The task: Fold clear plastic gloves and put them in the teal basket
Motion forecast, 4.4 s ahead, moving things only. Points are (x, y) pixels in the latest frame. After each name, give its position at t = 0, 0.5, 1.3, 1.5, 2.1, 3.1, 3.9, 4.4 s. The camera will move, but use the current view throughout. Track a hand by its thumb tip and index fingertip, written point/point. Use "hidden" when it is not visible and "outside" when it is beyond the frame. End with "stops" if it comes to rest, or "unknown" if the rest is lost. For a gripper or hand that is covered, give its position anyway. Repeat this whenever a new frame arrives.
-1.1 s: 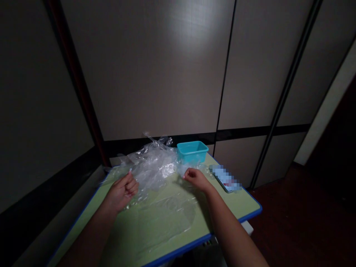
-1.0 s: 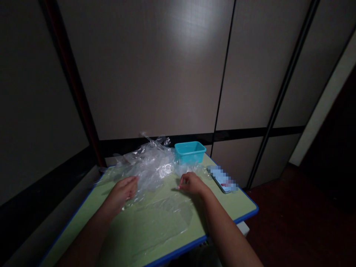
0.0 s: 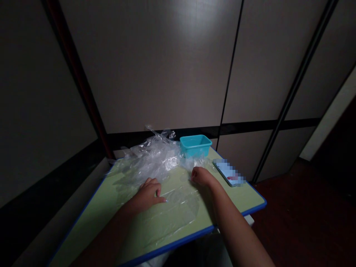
clear plastic glove: (169, 212) (169, 212) (169, 212) (169, 212) (165, 207) (170, 199) (168, 201) (167, 201)
left hand: (164, 200)/(159, 197) (158, 179)/(158, 183) (157, 176)/(153, 182) (158, 177)/(154, 183) (163, 184)/(158, 192) (165, 189)/(163, 194) (157, 203)/(153, 206) (152, 199)/(152, 200)
right hand: (192, 181)/(193, 178) (184, 188)/(185, 187) (200, 237)/(190, 226) (196, 238)/(186, 227) (185, 224)/(181, 223) (180, 196)/(180, 195) (179, 196)/(180, 196) (179, 194)/(176, 192)

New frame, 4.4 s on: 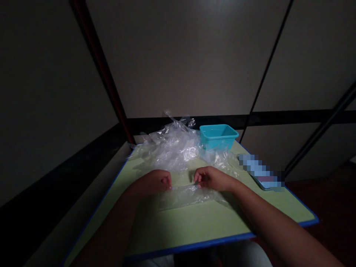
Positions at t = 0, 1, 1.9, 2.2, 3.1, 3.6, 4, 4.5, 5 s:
clear plastic glove: (187, 196) (186, 196) (186, 195) (185, 195) (186, 195) (185, 195) (185, 195) (192, 192) (196, 190)
left hand: (169, 188)/(169, 189) (171, 191)/(166, 190) (170, 188)/(166, 188) (170, 187)/(166, 188) (170, 187)/(166, 188) (169, 188)/(165, 188) (170, 187)/(166, 188) (191, 190)/(193, 170) (193, 196)/(197, 177)

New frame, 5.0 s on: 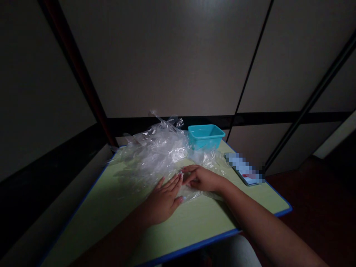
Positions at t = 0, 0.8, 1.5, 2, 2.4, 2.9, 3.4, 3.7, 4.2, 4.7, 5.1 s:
clear plastic glove: (185, 193) (193, 192) (192, 190) (194, 193) stops
right hand: (188, 184)/(182, 184) (217, 198)/(217, 194) (217, 185)/(218, 184) (212, 199)/(208, 182) (180, 221)/(184, 189) (197, 210)/(201, 186) (195, 209)/(199, 184) (187, 214)/(191, 188) (203, 206)/(208, 184) (203, 204)/(213, 184) (203, 203)/(214, 183)

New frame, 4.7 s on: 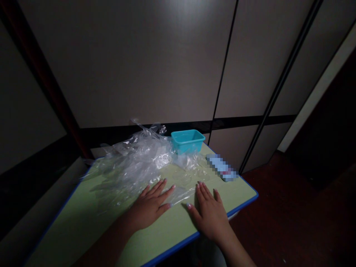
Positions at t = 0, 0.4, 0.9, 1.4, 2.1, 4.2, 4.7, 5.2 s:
right hand: (188, 205)/(196, 186) (188, 205)/(198, 185) (186, 209)/(188, 189) (186, 208)/(189, 187) (186, 210)/(190, 187) (169, 209)/(160, 188) (165, 213)/(163, 183) (164, 215)/(162, 183)

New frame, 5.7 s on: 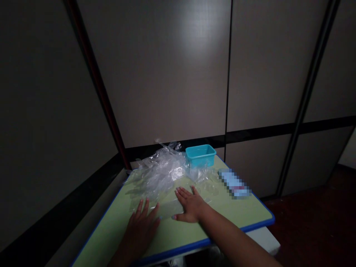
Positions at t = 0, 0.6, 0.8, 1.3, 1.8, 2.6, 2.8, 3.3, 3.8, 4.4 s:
left hand: (157, 220)/(159, 206) (153, 219)/(151, 204) (154, 199)/(152, 185) (152, 185)/(152, 178) (156, 191)/(153, 189) (158, 192)/(162, 188) (159, 193)/(162, 186) (163, 199)/(165, 185) (167, 216)/(173, 198) (168, 220)/(175, 197)

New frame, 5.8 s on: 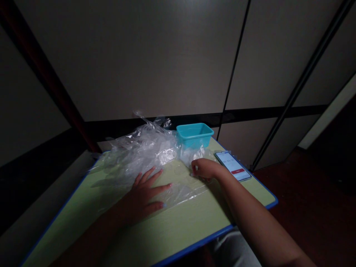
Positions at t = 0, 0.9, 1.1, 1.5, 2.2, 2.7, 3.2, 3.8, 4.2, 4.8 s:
right hand: (194, 176)/(193, 175) (198, 179)/(193, 182) (199, 181)/(194, 183) (199, 172)/(196, 174) (193, 179)/(188, 178) (196, 180)/(192, 183) (193, 185)/(194, 185) (192, 180)/(196, 184) stops

